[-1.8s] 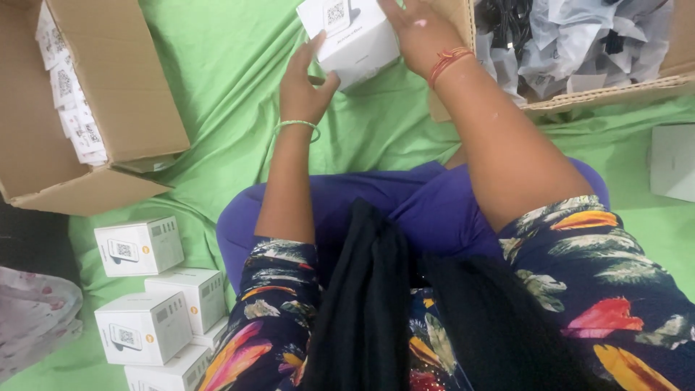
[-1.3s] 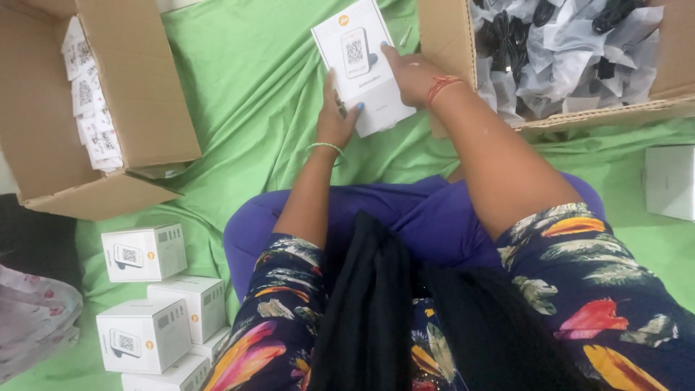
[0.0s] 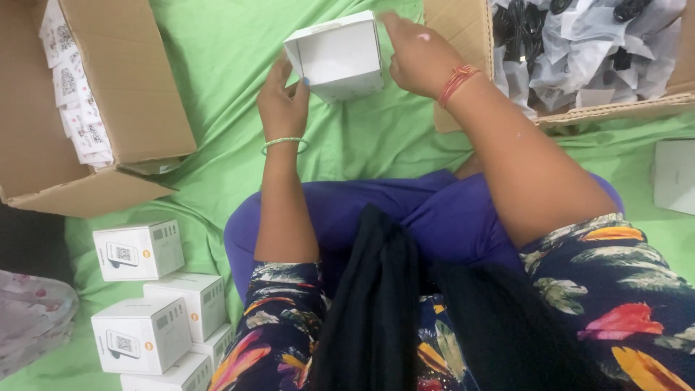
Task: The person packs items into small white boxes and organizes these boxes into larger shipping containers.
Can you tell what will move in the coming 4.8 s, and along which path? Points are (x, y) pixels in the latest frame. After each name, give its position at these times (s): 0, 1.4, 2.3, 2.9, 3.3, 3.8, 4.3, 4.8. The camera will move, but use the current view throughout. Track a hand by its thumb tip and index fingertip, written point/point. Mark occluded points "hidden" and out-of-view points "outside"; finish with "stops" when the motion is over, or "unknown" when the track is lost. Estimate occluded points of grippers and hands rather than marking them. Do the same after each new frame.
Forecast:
small white product box: (339, 60) outside outside stops
small white product box: (141, 335) (141, 335) (141, 335) (141, 335) (154, 344) (176, 316) (242, 180) (355, 73)
left hand: (304, 76)/(293, 59) outside (476, 58)/outside (118, 326)/(73, 347) (154, 327)/(113, 355) (144, 326)/(132, 322) (227, 214)/(140, 176) (363, 120)/(312, 79)
right hand: (395, 59)/(381, 31) outside (500, 67)/outside (165, 311)/(136, 292) (207, 330)/(176, 314) (200, 310)/(192, 280) (275, 161)/(282, 127) (398, 95)/(386, 97)

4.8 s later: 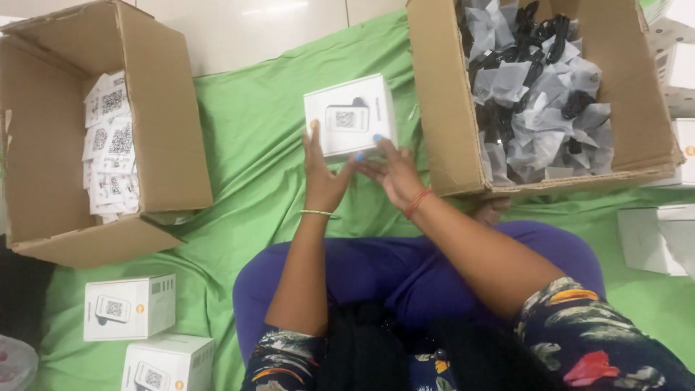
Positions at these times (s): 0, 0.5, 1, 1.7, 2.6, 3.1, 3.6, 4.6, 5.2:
small white product box: (350, 117) (343, 133) (340, 134) (359, 143) (363, 147) (371, 150) (372, 151) (357, 150) (354, 157)
black cable in plastic sleeve: hidden hidden hidden hidden hidden hidden hidden (394, 161) (499, 72)
left hand: (355, 156)/(313, 120) (365, 169)/(334, 129) (353, 167)/(310, 128) (359, 187)/(355, 137) (351, 154)/(350, 133) (358, 163)/(348, 133) (365, 165)/(350, 135) (341, 190)/(349, 153) (494, 86)/(496, 67)
right hand: (386, 136)/(376, 139) (360, 184)/(356, 177) (371, 161)/(375, 145) (393, 155)/(389, 158) (375, 188)/(366, 181) (372, 176)/(364, 167) (351, 162)/(354, 144) (390, 174)/(399, 145) (509, 75)/(489, 69)

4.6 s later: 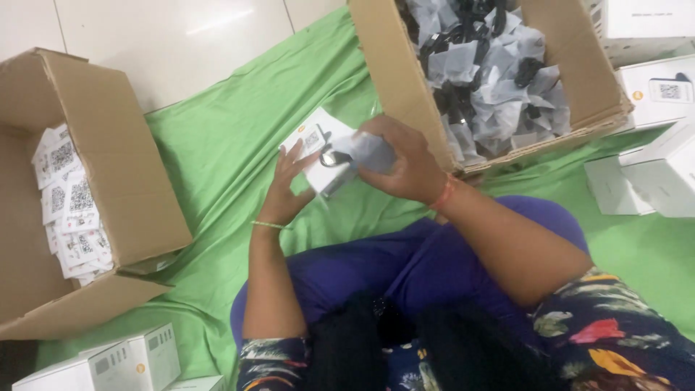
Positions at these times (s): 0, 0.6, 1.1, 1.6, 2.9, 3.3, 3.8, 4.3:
small white product box: (324, 150) (322, 158) (329, 162) (327, 148) (331, 157) stops
black cable in plastic sleeve: (358, 154) (445, 48) hidden hidden hidden hidden hidden hidden
left hand: (316, 193)/(316, 155) (442, 63)/(441, 44) (331, 191)/(302, 163) (306, 176)/(275, 166) (301, 174)/(295, 166) (310, 175)/(304, 166) (313, 172)/(290, 162) (296, 171)/(289, 157)
right hand: (357, 167)/(359, 137) (455, 49)/(436, 47) (339, 160)/(338, 126) (355, 159)/(351, 124) (354, 137)/(348, 107) (364, 134)/(353, 105) (357, 164)/(351, 138) (344, 131)/(341, 128)

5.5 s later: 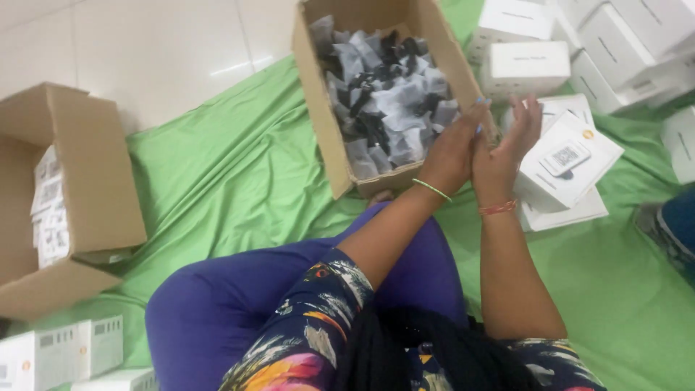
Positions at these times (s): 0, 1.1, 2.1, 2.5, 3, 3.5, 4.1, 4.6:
small white product box: (114, 381) outside (54, 339) (266, 229) (296, 223) (299, 203) (302, 173) (297, 177)
left hand: (473, 140)/(483, 104) outside (60, 364)/outside (247, 239)/(241, 200) (275, 202)/(250, 199) (323, 232)/(304, 182) (305, 214)/(293, 173) (293, 193)/(289, 176)
right hand: (485, 130)/(526, 101) (172, 389)/(151, 363) (110, 311)/(108, 288) (297, 190)/(294, 162) (294, 197)/(297, 194) (334, 187)/(328, 189) (326, 175)/(341, 170) (310, 174)/(302, 175)

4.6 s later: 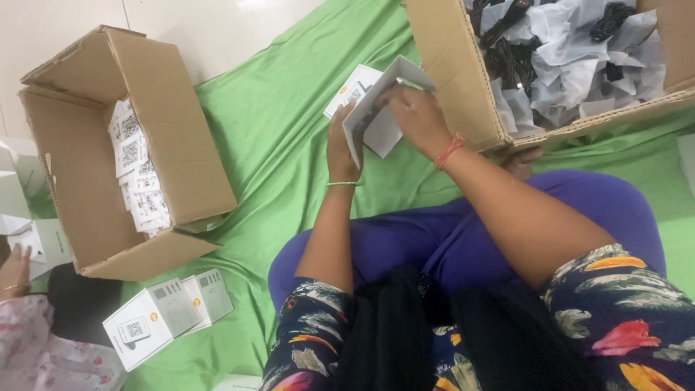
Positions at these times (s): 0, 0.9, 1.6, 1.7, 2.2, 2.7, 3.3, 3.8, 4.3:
small white product box: (375, 106) (383, 108) (386, 108) (383, 106) (384, 109) (371, 111) (392, 128) (387, 126) (397, 128)
black cable in plastic sleeve: hidden hidden hidden hidden hidden hidden (433, 95) (506, 14) hidden
left hand: (367, 128)/(362, 107) (373, 125)/(356, 102) (366, 129)/(356, 101) (369, 126)/(355, 101) (362, 127)/(356, 104) (363, 126)/(349, 105) (353, 176)/(365, 130) (469, 54)/(445, 9) (399, 164)/(372, 128)
right hand: (391, 101)/(380, 103) (385, 129)/(385, 130) (373, 128)/(378, 111) (372, 127)/(375, 108) (378, 132)/(374, 107) (378, 125)/(378, 102) (470, 80)/(461, 70) (500, 15)/outside (434, 153)/(411, 112)

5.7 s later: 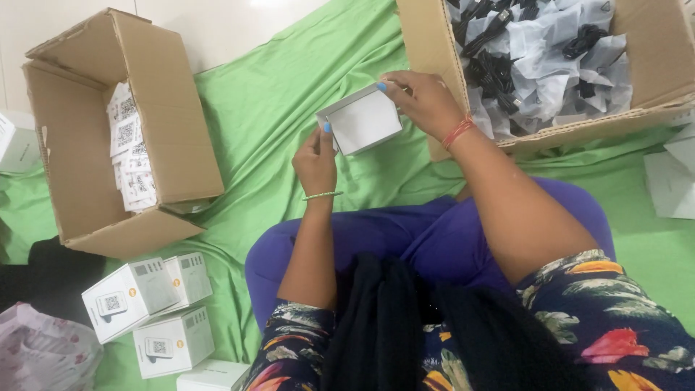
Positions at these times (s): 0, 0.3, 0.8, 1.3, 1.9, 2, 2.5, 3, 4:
small white product box: (361, 119) (361, 120) (363, 119) (364, 119) (364, 112) (367, 119) (367, 144) outside outside
left hand: (326, 127)/(325, 124) (328, 127)/(326, 124) (330, 127)/(329, 124) (329, 125)/(332, 130) (350, 133)/(348, 123) (344, 131)/(341, 120) (327, 147)/(332, 142) (661, 36)/outside (525, 108)/(535, 61)
right hand: (385, 85)/(382, 78) (385, 91)/(383, 79) (387, 97)/(385, 80) (390, 90)/(387, 80) (390, 134)/(388, 108) (389, 122)/(390, 113) (368, 115)/(370, 111) outside (533, 97)/(538, 54)

